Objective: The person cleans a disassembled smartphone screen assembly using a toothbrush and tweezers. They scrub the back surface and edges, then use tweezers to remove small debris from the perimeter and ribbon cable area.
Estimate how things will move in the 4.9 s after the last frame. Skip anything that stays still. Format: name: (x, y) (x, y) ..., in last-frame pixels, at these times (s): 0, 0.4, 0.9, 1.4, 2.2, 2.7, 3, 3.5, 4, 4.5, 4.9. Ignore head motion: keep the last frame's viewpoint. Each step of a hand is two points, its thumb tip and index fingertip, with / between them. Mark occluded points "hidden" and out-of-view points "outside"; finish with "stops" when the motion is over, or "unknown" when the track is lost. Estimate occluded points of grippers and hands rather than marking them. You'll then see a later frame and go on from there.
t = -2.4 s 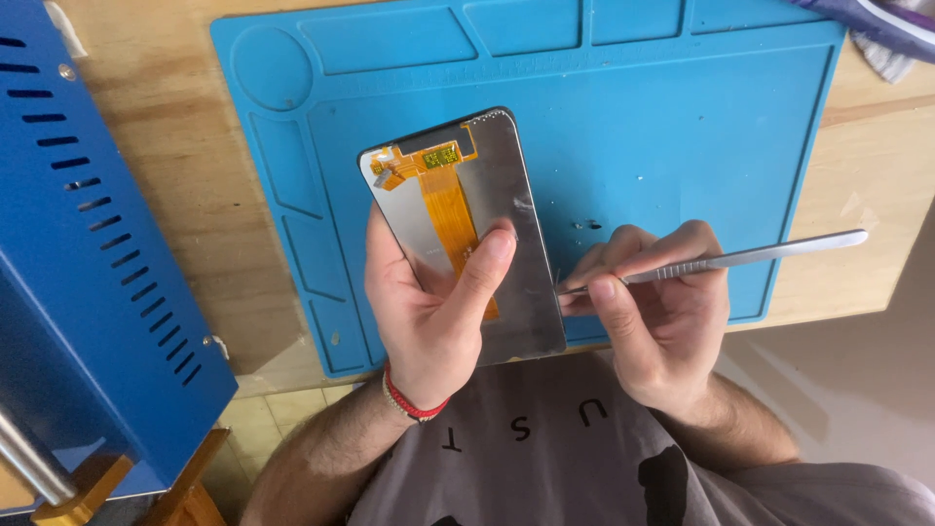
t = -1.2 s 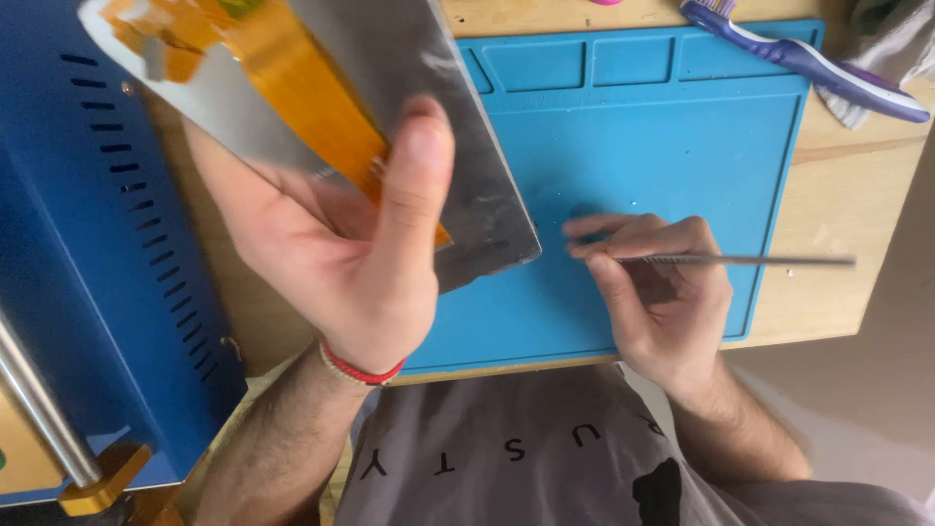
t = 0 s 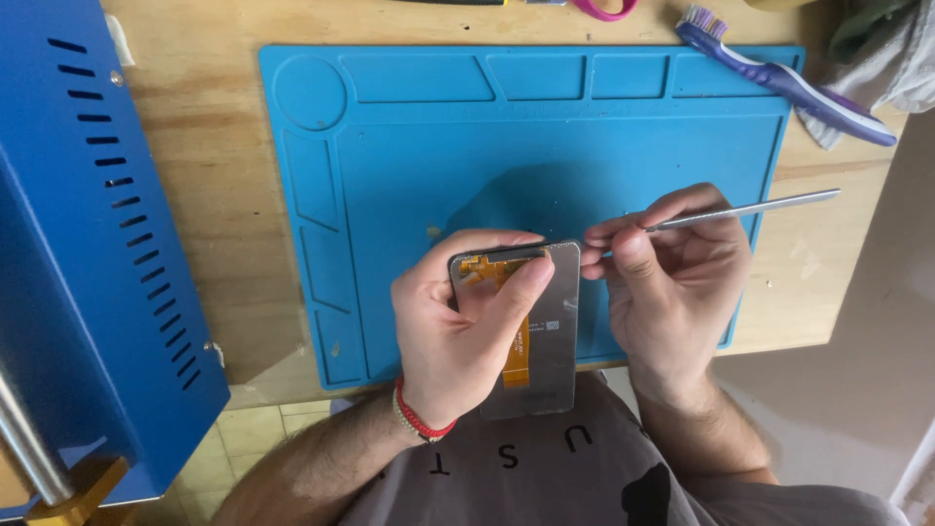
smartphone screen assembly with orange ribbon cable: (520, 327) (512, 330) (518, 323) (503, 326) (508, 322) (506, 323) (508, 324) (506, 327) (497, 320) (508, 324) (505, 322)
metal scalpel: (711, 216) (739, 205) (739, 212) (728, 210) (726, 233) (723, 238) (721, 235) (720, 233) (713, 227) (714, 252) (719, 249)
left hand: (543, 264)/(532, 247) (555, 287)/(547, 280) (559, 300)/(554, 291) (543, 282)/(531, 272) (550, 288)/(541, 281) (549, 288)/(541, 285) (550, 295)/(545, 288) (551, 295)/(545, 288) (539, 274)/(527, 265) (547, 286)/(540, 275) (543, 281)/(535, 268)
right hand: (627, 229)/(640, 229) (618, 256)/(633, 251) (608, 277)/(622, 269) (597, 281)/(618, 255) (612, 267)/(641, 260) (602, 271)/(631, 262) (608, 270)/(641, 261) (604, 279)/(638, 262) (596, 268)/(615, 256) (620, 270)/(642, 265) (610, 265)/(635, 264)

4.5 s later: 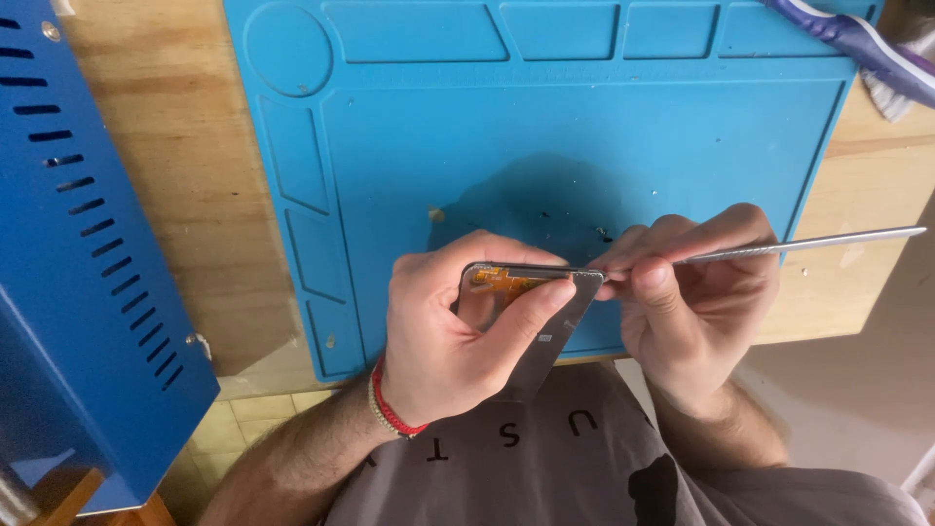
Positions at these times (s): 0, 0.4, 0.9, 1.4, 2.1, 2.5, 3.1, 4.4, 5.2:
metal scalpel: (764, 250) (771, 246) (776, 256) (773, 253) (774, 254) (781, 264) (782, 260) (775, 264) (777, 270)

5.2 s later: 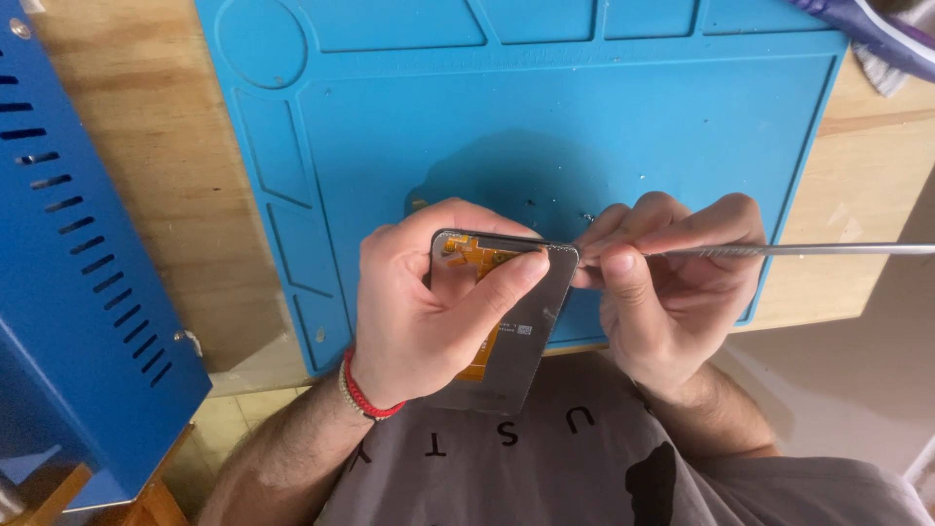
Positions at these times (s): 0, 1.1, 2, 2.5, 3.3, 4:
metal scalpel: (761, 250) (756, 257) (752, 257) (738, 253) (752, 234) (744, 275)
left hand: (541, 256)/(527, 245) (538, 252)/(525, 241) (535, 242)/(521, 232) (527, 237)/(511, 224) (525, 265)/(513, 249) (544, 316)/(533, 294)
right hand: (617, 247)/(655, 249) (616, 245)/(650, 245) (606, 250)/(645, 249) (593, 258)/(631, 257) (602, 256)/(668, 245) (670, 260)/(658, 246)

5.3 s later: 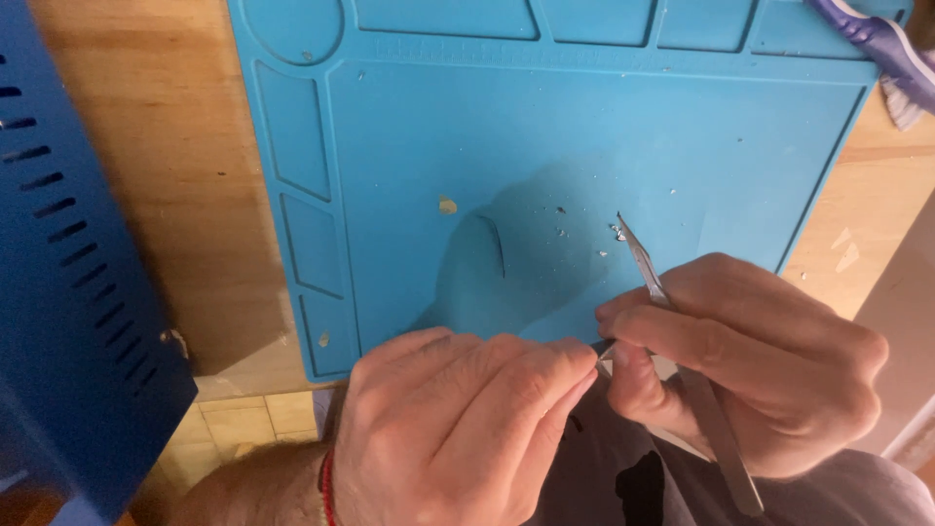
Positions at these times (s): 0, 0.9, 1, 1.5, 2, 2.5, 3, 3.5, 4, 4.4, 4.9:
smartphone screen assembly with orange ribbon cable: (599, 352) (547, 397) (549, 395) (543, 395) (524, 348) (521, 342) (524, 341) (521, 340) (518, 335) (517, 331) (515, 327)
metal scalpel: (687, 365) (822, 332) (822, 353) (813, 354) (794, 296) (789, 285) (786, 266) (790, 253) (783, 256) (775, 252) (775, 256)
left hand: (580, 353)/(568, 373) (611, 390)/(591, 381) (612, 387)/(594, 374) (593, 360)/(569, 344) (570, 294)/(553, 283) (565, 275)/(550, 270) (569, 284)/(553, 273) (565, 279)/(549, 269) (557, 271)/(536, 263) (554, 268)/(535, 258) (555, 267)/(532, 254)
right hand: (618, 339)/(615, 322) (736, 356)/(752, 343) (758, 380)/(780, 345) (738, 368)/(771, 355) (695, 290)/(721, 275) (676, 273)/(706, 263) (678, 267)/(709, 258) (679, 260)/(704, 251) (671, 261)/(699, 255) (663, 253)/(692, 251) (668, 253)/(695, 247)

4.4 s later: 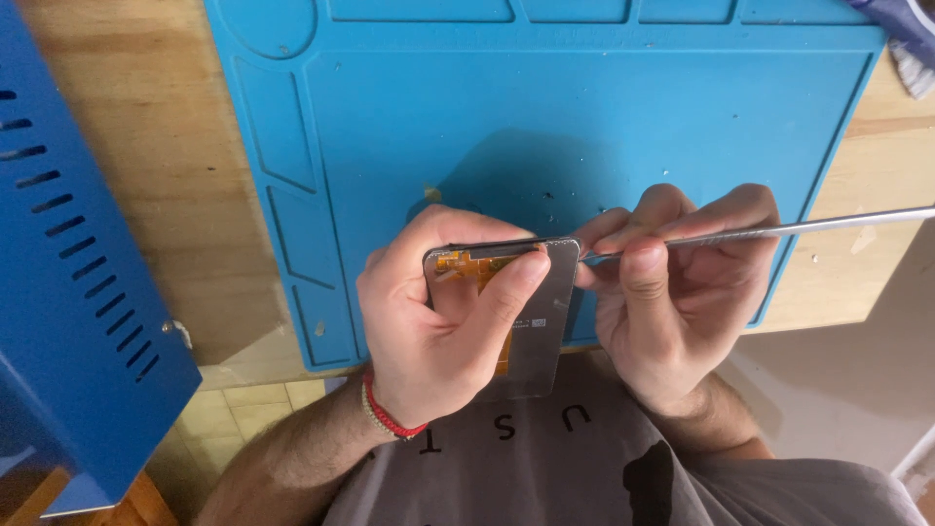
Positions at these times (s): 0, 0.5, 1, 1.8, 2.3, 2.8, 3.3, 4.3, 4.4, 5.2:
smartphone screen assembly with orange ribbon cable: (500, 319) (497, 315) (499, 315) (488, 316) (481, 317) (471, 332) (472, 344) (481, 329) (483, 327) (488, 324)
metal scalpel: (760, 232) (760, 237) (761, 251) (742, 261) (779, 250) (730, 334) (639, 274) (758, 180) (764, 208) (780, 270)
left hand: (535, 255)/(516, 246) (536, 254)/(514, 242) (534, 250)/(512, 238) (517, 239)/(496, 231) (516, 246)/(497, 231) (486, 258)/(474, 235) (494, 272)/(485, 251) (526, 264)/(511, 245) stops
right hand: (646, 237)/(677, 235) (650, 236)/(680, 231) (642, 252)/(682, 247) (610, 277)/(654, 266) (664, 220)/(694, 226) (662, 256)/(691, 257) (575, 329)/(557, 323) (747, 190)/(720, 195) (714, 221)/(728, 216) (693, 285)/(667, 275)

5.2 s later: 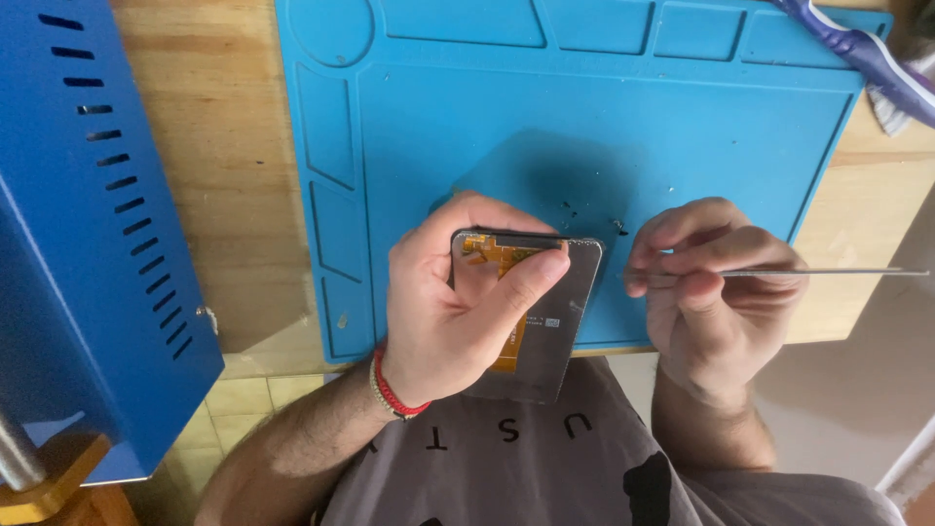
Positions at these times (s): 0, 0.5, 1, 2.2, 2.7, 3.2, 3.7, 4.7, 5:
smartphone screen assembly with orange ribbon cable: (517, 313) (522, 304) (521, 307) (518, 310) (554, 300) (658, 278) (405, 254) (438, 257) (441, 249)
metal scalpel: (779, 272) (726, 250) (765, 258) (766, 259) (815, 296) (793, 237) (761, 297) (810, 273) (803, 280)
left hand: (558, 256)/(545, 241) (550, 219)/(533, 209) (561, 236)/(541, 226) (557, 238)/(537, 231) (604, 299)/(575, 255) (542, 283)/(598, 233) (511, 278)/(511, 246) (557, 276)/(554, 276) (555, 271)/(554, 270)
right hand: (703, 283)/(677, 277) (647, 271)/(649, 259) (658, 254)/(681, 247) (645, 257)/(675, 253) (724, 329)/(712, 308) (783, 241)/(757, 234) (717, 291)/(700, 288) (671, 249)/(711, 249) (657, 255)/(704, 260)

